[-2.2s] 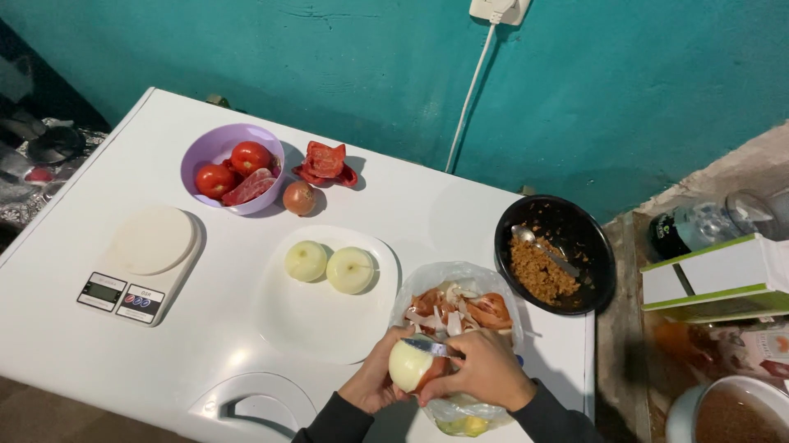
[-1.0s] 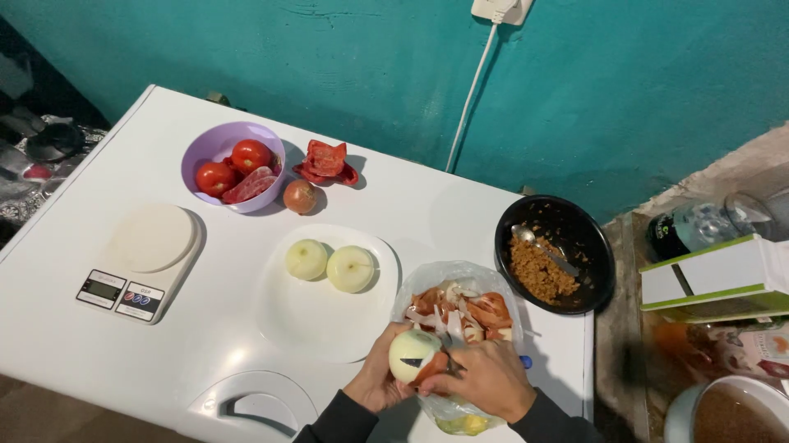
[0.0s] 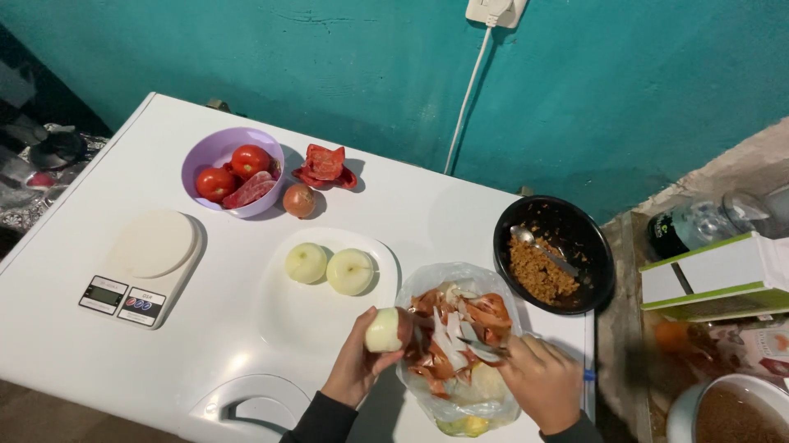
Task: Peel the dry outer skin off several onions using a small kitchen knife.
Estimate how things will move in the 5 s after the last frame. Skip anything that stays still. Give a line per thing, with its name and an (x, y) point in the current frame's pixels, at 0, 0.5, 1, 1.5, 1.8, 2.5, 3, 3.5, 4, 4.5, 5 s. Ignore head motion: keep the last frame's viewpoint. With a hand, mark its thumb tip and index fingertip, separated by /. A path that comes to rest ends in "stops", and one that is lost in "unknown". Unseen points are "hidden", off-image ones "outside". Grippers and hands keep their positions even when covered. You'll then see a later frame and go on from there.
yellow onion: (388, 331) (407, 349) (420, 373) (427, 380) (426, 374) (430, 382) (431, 374) (392, 327) (397, 326) (423, 342) (433, 350)
small knife with blue handle: (518, 361) (475, 354) (466, 366) (465, 373) (466, 368) (468, 377) (472, 366) (490, 368) (509, 364) (476, 343) (465, 340)
left hand: (370, 309)/(393, 315) (392, 323)/(412, 320) (413, 337)/(434, 345) (421, 341)/(435, 348) (420, 337)/(436, 345) (425, 343)/(440, 357) (426, 336)/(440, 352) (370, 294)/(404, 316) (391, 329)/(398, 298) (444, 369)/(424, 313) (448, 378)/(424, 307)
right hand: (496, 352)/(509, 345) (444, 365)/(472, 355) (426, 392)/(466, 378) (432, 388)/(460, 386) (431, 401)/(469, 384) (438, 406)/(464, 391) (439, 405)/(471, 380) (449, 395)/(474, 375) (464, 378)/(499, 357) (439, 360)/(471, 334) (432, 357)/(465, 338)

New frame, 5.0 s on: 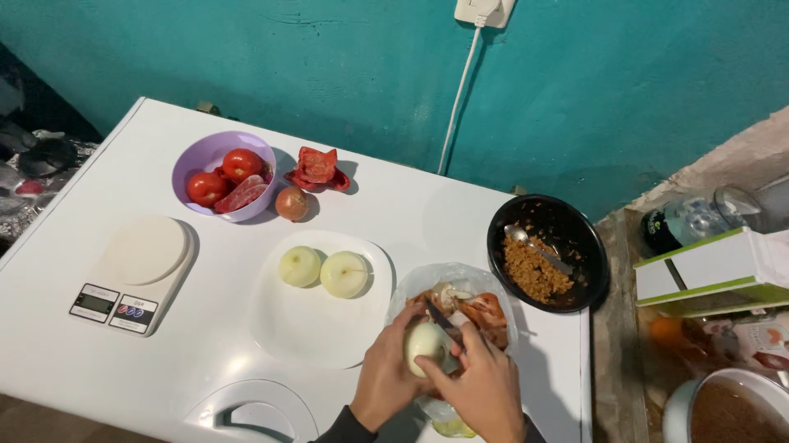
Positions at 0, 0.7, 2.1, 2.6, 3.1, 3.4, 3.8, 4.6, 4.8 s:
yellow onion: (427, 348) (417, 340) (420, 338) (416, 338) (413, 336) (410, 333) stops
small knife with blue handle: (459, 337) (483, 338) (477, 329) (477, 370) (480, 387) (496, 389) (480, 384) (479, 384) (461, 382)
left hand: (442, 376)/(417, 305) (383, 315)/(435, 324) (392, 319)/(428, 315) (387, 321)/(418, 308) (393, 323)/(407, 306) (398, 328)/(404, 307) (398, 333)/(404, 308) (410, 322)/(414, 312) (403, 320)/(404, 307)
right hand: (426, 354)/(459, 334) (462, 339)/(469, 331) (469, 331)/(463, 312) (462, 365)/(459, 338) (470, 386)/(462, 357) (468, 377)/(460, 356) (458, 371)/(449, 354) (453, 372)/(446, 352) (445, 373)/(439, 355)

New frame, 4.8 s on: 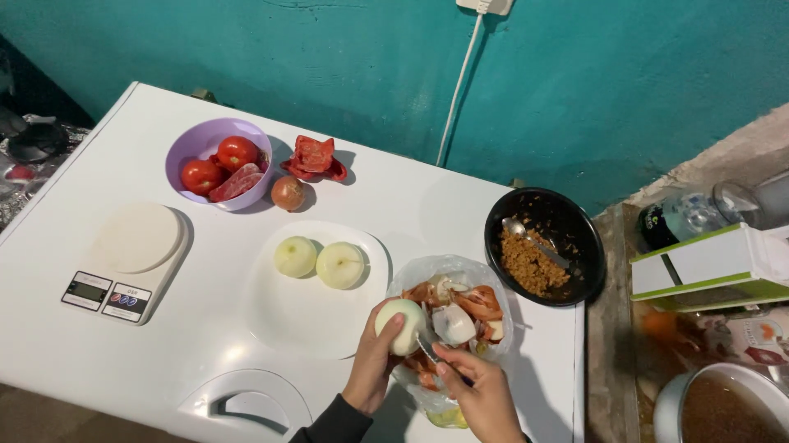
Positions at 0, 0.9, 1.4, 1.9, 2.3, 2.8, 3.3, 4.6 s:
small knife with blue handle: (456, 375) (448, 397) (489, 360) (513, 351) (483, 373) (487, 377) (457, 397) (474, 380)
left hand: (399, 313)/(400, 300) (385, 315)/(389, 299) (370, 311)/(401, 311) (373, 313)/(403, 312) (382, 315)/(401, 310) (403, 324)/(403, 307) (390, 319)/(401, 303) (378, 313)/(395, 307)
right hand: (440, 366)/(435, 349) (447, 362)/(429, 365) (471, 347)/(476, 344) (469, 339)/(491, 347) (447, 357)/(457, 354) (443, 360)/(455, 361) (441, 356)/(441, 390) (443, 357)/(448, 357)

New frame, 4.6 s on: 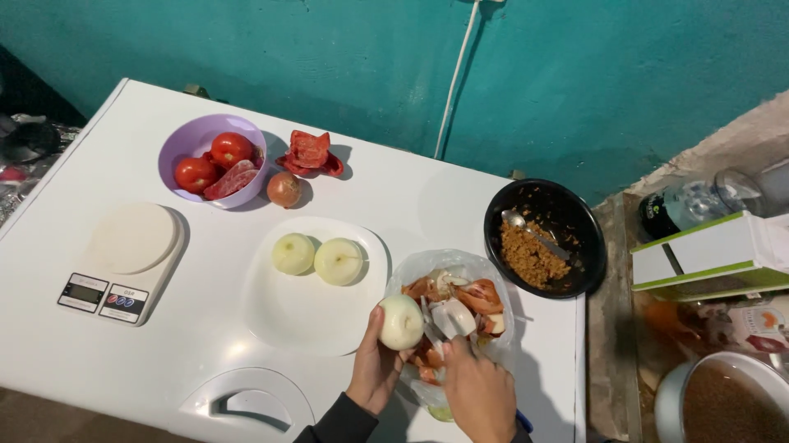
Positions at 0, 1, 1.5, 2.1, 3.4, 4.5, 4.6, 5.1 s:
small knife with blue handle: (475, 373) (485, 370) (489, 373) (492, 377) (438, 396) (486, 382) (478, 382) (443, 400)
left hand: (377, 308)/(395, 301) (371, 311)/(395, 296) (371, 309)/(395, 295) (389, 316)/(395, 296) (386, 316)/(391, 296) (397, 320)/(398, 299) (395, 321)/(395, 299) (395, 328)/(397, 299)
right hand: (443, 350)/(449, 350) (456, 349)/(461, 349) (454, 351)/(461, 358) (444, 352)/(466, 374) (433, 349)/(445, 390) (436, 354)/(455, 376) (434, 356)/(447, 380) (436, 354)/(452, 396)

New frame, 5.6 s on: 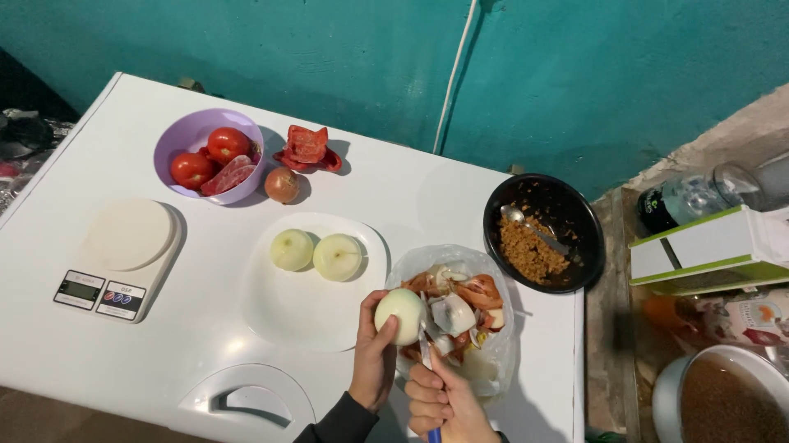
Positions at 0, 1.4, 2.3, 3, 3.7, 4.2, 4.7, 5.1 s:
small knife with blue handle: (429, 384) (465, 367) (483, 365) (489, 379) (439, 393) (460, 369) (474, 362) (476, 367)
left hand: (394, 315)/(388, 293) (368, 302)/(398, 289) (373, 302)/(402, 292) (401, 314)/(404, 295) (381, 308)/(393, 291) (385, 306)/(399, 295) (394, 309)/(403, 297) (394, 308)/(402, 298)
right hand: (434, 349)/(440, 387) (435, 347)/(444, 344) (451, 339)/(457, 340) (439, 355)/(453, 374) (440, 352)/(447, 390) (436, 350)/(436, 340) (451, 341)/(457, 336) (451, 339)/(457, 345)

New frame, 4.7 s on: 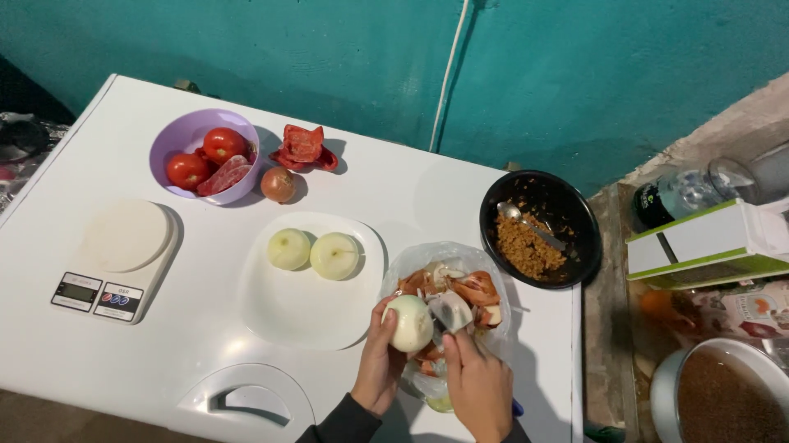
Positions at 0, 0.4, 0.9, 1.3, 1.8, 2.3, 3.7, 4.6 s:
yellow onion: (408, 324) (407, 322) (403, 320) (403, 324) (412, 332) (409, 333) (308, 311) (310, 308)
small knife with blue handle: (471, 359) (472, 363) (505, 351) (531, 368) (484, 337) (492, 349) (384, 330) (330, 317)
left hand: (390, 308)/(399, 295) (391, 306)/(399, 296) (376, 308)/(397, 294) (412, 325)/(395, 297) (430, 351)/(404, 304) (430, 351)/(404, 302) (307, 339)/(288, 278) (318, 323)/(289, 298)
right hand: (447, 339)/(453, 333) (447, 336)/(454, 342) (475, 323)/(480, 342) (495, 353)/(494, 329) (475, 343)/(470, 310) (480, 344)/(484, 331) (393, 348)/(390, 321) (331, 329)/(345, 327)

